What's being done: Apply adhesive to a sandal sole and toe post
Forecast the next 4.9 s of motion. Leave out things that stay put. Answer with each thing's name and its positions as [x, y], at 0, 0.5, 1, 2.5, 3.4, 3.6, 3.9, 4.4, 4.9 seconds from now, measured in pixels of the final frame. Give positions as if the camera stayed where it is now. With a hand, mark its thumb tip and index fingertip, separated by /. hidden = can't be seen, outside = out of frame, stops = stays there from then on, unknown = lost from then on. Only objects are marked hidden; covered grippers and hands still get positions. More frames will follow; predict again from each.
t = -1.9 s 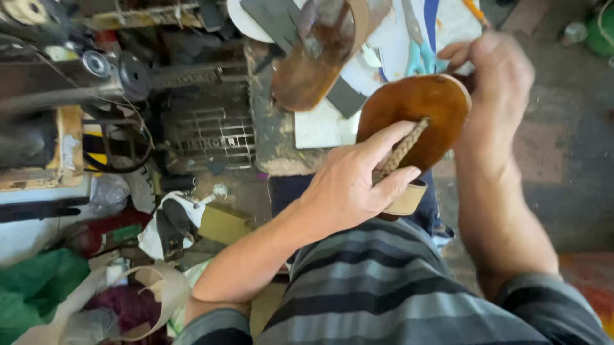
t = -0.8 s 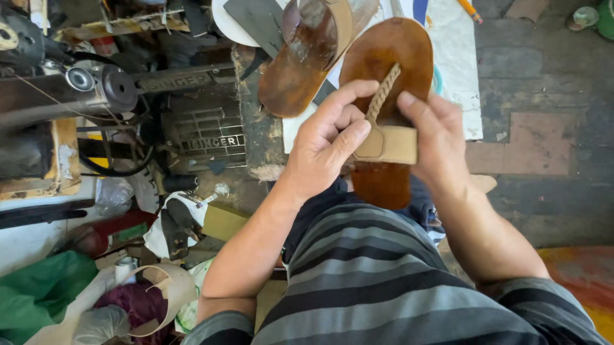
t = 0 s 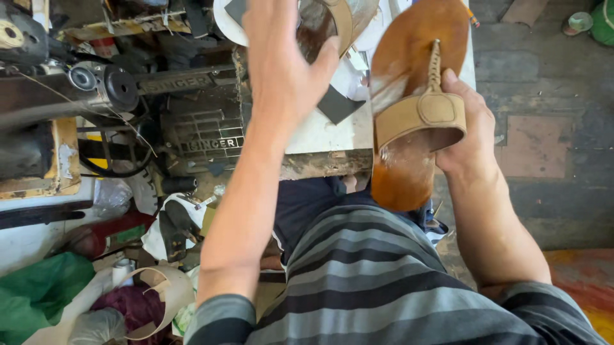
amber-brown sandal with braided toe post: [416, 107] [418, 105] [467, 74] [268, 119] [307, 143] [306, 143] [281, 143] [282, 148] [301, 152]
glossy dark brown sandal with braided toe post: [326, 29] [335, 59] [318, 98] [377, 85] [408, 77] [405, 78] [410, 62] [363, 73] [366, 65]
left hand: [335, 35]/outside [277, 99]/[288, 53] [310, 134]/[296, 97] [258, 139]/[250, 118] [305, 174]/[296, 107] [303, 173]/[295, 109] [274, 164]/[274, 107] [283, 162]/[285, 121] [290, 157]/[304, 112]
right hand: [450, 75]/[439, 84] [451, 82]/[434, 78] [490, 77]/[518, 41] [386, 108]/[410, 108] [403, 94]/[433, 108] [403, 95]/[433, 108] [417, 70]/[436, 71] [396, 86]/[380, 45] [329, 123]/[334, 126]

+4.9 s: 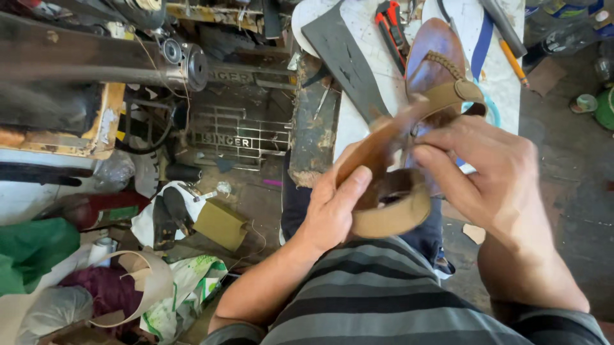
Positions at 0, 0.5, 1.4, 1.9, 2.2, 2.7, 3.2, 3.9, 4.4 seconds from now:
amber-brown sandal with braided toe post: [382, 168] [358, 154] [373, 128] [366, 145] stops
glossy dark brown sandal with braided toe post: [437, 96] [437, 96] [437, 96] [442, 103] [460, 96] [476, 119] [470, 127] [471, 124] [466, 126]
short yellow pencil: [512, 61] [512, 61] [512, 61] [503, 66] [555, 48] [540, 96] [521, 111] [536, 118] [536, 130]
left hand: [368, 170]/[382, 132] [354, 143]/[358, 134] [337, 77]/[345, 55] [420, 43]/outside [445, 40]/[458, 17] [457, 79]/[504, 15] [450, 80]/[505, 31] [468, 91]/[490, 84] [463, 92]/[483, 89]

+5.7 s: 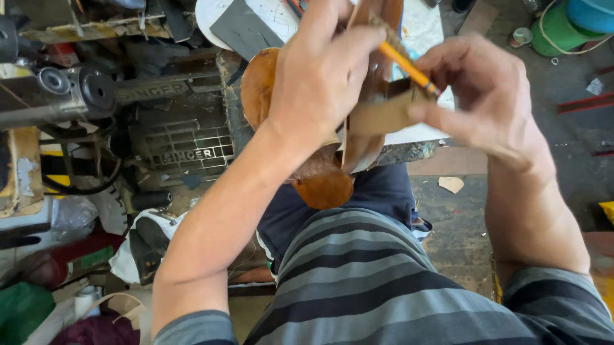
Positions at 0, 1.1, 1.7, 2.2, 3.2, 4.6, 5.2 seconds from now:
amber-brown sandal with braided toe post: [302, 151] [247, 122] [251, 143] [258, 143] [263, 139] [268, 138] [279, 133]
glossy dark brown sandal with braided toe post: [376, 86] [337, 58] stops
short yellow pencil: [406, 64] [327, 92] [287, 139] [287, 136] [283, 143] [302, 126] [319, 105]
left hand: [367, 35]/[377, 34] [189, 99]/[176, 86] [207, 129]/[196, 113] [227, 140]/[196, 90] [231, 118]/[242, 113] [252, 115]/[218, 76] [234, 85]/[246, 86]
right hand: [409, 111]/[421, 67] [355, 111]/[371, 117] [316, 151]/[331, 150] [316, 156]/[333, 161] [319, 191]/[323, 128] [263, 142]/[289, 137] [279, 124]/[304, 139]

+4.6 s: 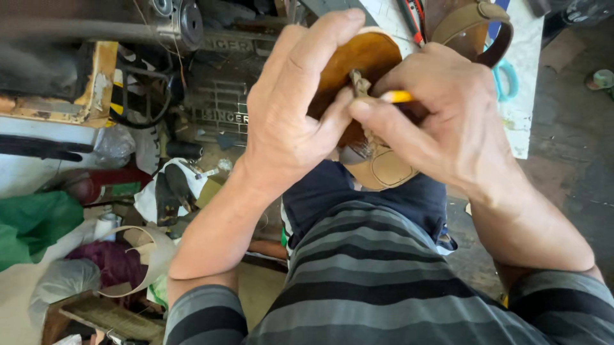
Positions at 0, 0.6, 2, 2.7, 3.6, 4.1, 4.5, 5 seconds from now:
amber-brown sandal with braided toe post: [363, 101] [377, 97] [384, 93] [367, 80] [341, 88] [356, 79] [370, 76] [374, 76]
short yellow pencil: [399, 97] [425, 79] [434, 71] [478, 24] [374, 101] [379, 94] [391, 86] [389, 82]
left hand: [347, 76]/[347, 21] [351, 36]/[363, 40] [380, 51]/[378, 55] [340, 51]/[340, 21] [335, 52]/[329, 27] [354, 101]/outside [373, 124]/[324, 62] [382, 136]/[382, 117]
right hand: [356, 103]/[378, 107] [377, 89]/[394, 112] [389, 71]/[399, 112] [479, 49]/[435, 2] [370, 92]/[369, 89] [369, 75]/[377, 57] [379, 70]/[386, 47] [374, 62]/[381, 43]

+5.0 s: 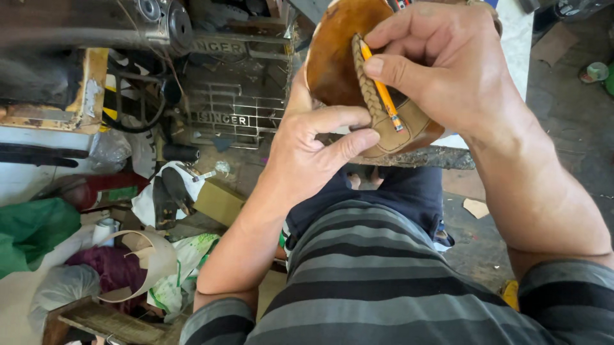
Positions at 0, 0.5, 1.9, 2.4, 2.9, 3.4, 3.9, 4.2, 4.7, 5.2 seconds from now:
amber-brown sandal with braided toe post: [365, 79] [371, 103] [358, 132] [358, 136] [364, 142] [353, 122] [346, 113] [341, 108] [341, 113] [342, 100]
short yellow pencil: [380, 84] [395, 101] [391, 116] [406, 96] [405, 96] [396, 107] [403, 93] [405, 72] [390, 90] [400, 68]
left hand: [374, 138]/[374, 119] [362, 123]/[373, 103] [359, 114]/[364, 72] [363, 103]/[361, 106] [359, 102]/[354, 106] [349, 91]/[328, 107] [338, 85]/[341, 65] [335, 83]/[332, 77] [338, 86]/[336, 63] [324, 76]/[307, 69]
right hand: [364, 65]/[370, 46] [381, 86]/[379, 63] [375, 109]/[385, 128] [377, 106]/[396, 133] [370, 107]/[389, 136] [371, 103]/[381, 125] [366, 91]/[372, 117] [362, 80]/[375, 77] [363, 80]/[380, 85] [369, 64]/[385, 69]

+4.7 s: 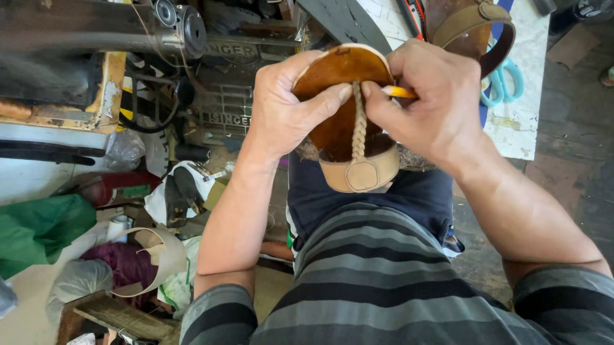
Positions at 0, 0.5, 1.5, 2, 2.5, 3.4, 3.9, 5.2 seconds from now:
amber-brown sandal with braided toe post: [350, 115] [351, 102] [353, 75] [358, 78] [342, 87] [337, 123] stops
short yellow pencil: [400, 92] [410, 70] [392, 67] [423, 33] [414, 38] [370, 101] [363, 137] [356, 131]
left hand: [348, 88]/[346, 66] [333, 79]/[316, 72] [376, 98]/[359, 113] [367, 122]/[372, 88] [314, 82]/[299, 50] [338, 95]/[327, 98] [332, 102]/[326, 83] [335, 150]/[332, 65]
right hand: [373, 83]/[390, 87] [379, 67]/[395, 72] [379, 62]/[396, 67] [385, 33]/[401, 39] [382, 49]/[388, 52] [376, 115]/[361, 97] [352, 129]/[348, 137] [346, 112]/[345, 124]

